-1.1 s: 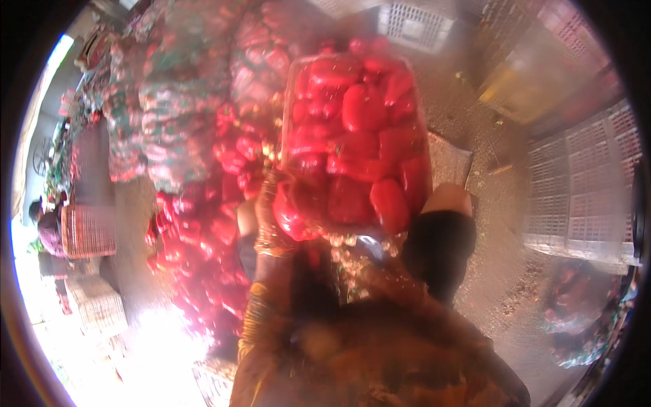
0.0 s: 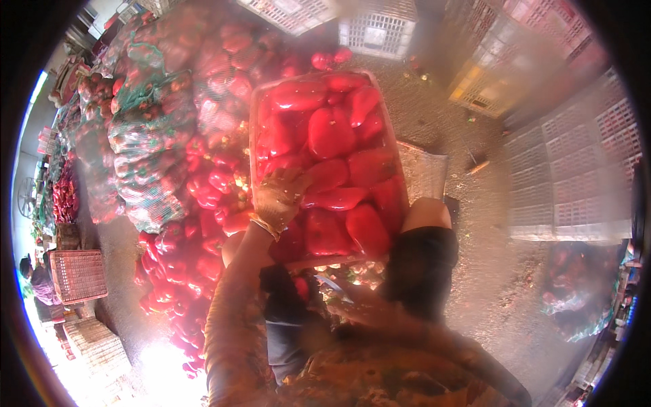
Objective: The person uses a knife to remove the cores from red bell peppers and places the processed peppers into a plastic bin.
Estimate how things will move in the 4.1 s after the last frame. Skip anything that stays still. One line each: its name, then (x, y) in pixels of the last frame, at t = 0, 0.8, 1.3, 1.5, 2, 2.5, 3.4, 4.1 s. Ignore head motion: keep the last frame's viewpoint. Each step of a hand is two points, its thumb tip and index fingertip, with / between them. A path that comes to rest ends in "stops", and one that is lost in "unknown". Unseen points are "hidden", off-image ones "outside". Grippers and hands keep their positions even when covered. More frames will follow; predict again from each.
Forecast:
small curved knife: (334, 286) (345, 291) (350, 274) (346, 272) (327, 283) (343, 285) (291, 289) (315, 324)
red bell pepper: (289, 209) (280, 224) stops
left hand: (302, 190)/(309, 178) (193, 274)/(192, 267) (292, 340)/(289, 335) (296, 348)/(291, 342) (262, 347)/(264, 343) (240, 313)/(233, 309) (270, 352)/(247, 290) (272, 346)/(234, 288)
right hand: (333, 308)/(328, 287) (338, 305)/(334, 285) (348, 294)/(349, 280) (350, 292)/(347, 273) (345, 304)/(343, 289) (344, 308)/(347, 296) (285, 335)/(282, 305) (318, 334)/(316, 322)

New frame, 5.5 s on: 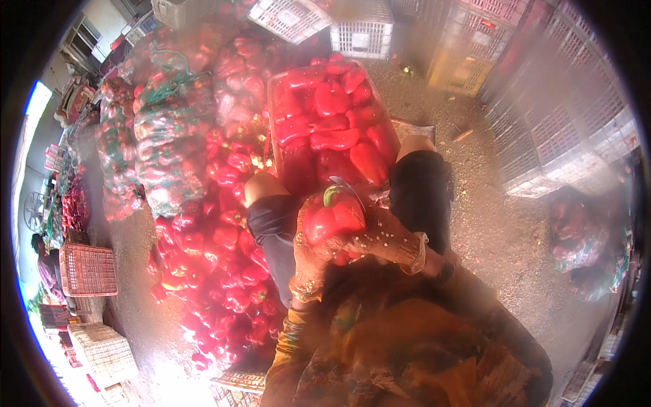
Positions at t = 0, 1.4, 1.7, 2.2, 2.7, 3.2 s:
small curved knife: (348, 188) (320, 136) (337, 128) (372, 118) (350, 117) (355, 121)
red bell pepper with green stem: (334, 219) (326, 155) (326, 160) (335, 153) (332, 152) hidden
left hand: (345, 236)/(318, 198) (204, 279)/(199, 270) (221, 275)/(214, 269) (339, 150)/(322, 136) (343, 161)/(324, 140) (349, 166)/(331, 149)
right hand: (342, 246)/(334, 196) (325, 157)/(320, 130) (338, 149)/(339, 137) (368, 124)/(361, 127) (348, 124)/(345, 122) (354, 129)/(352, 126)

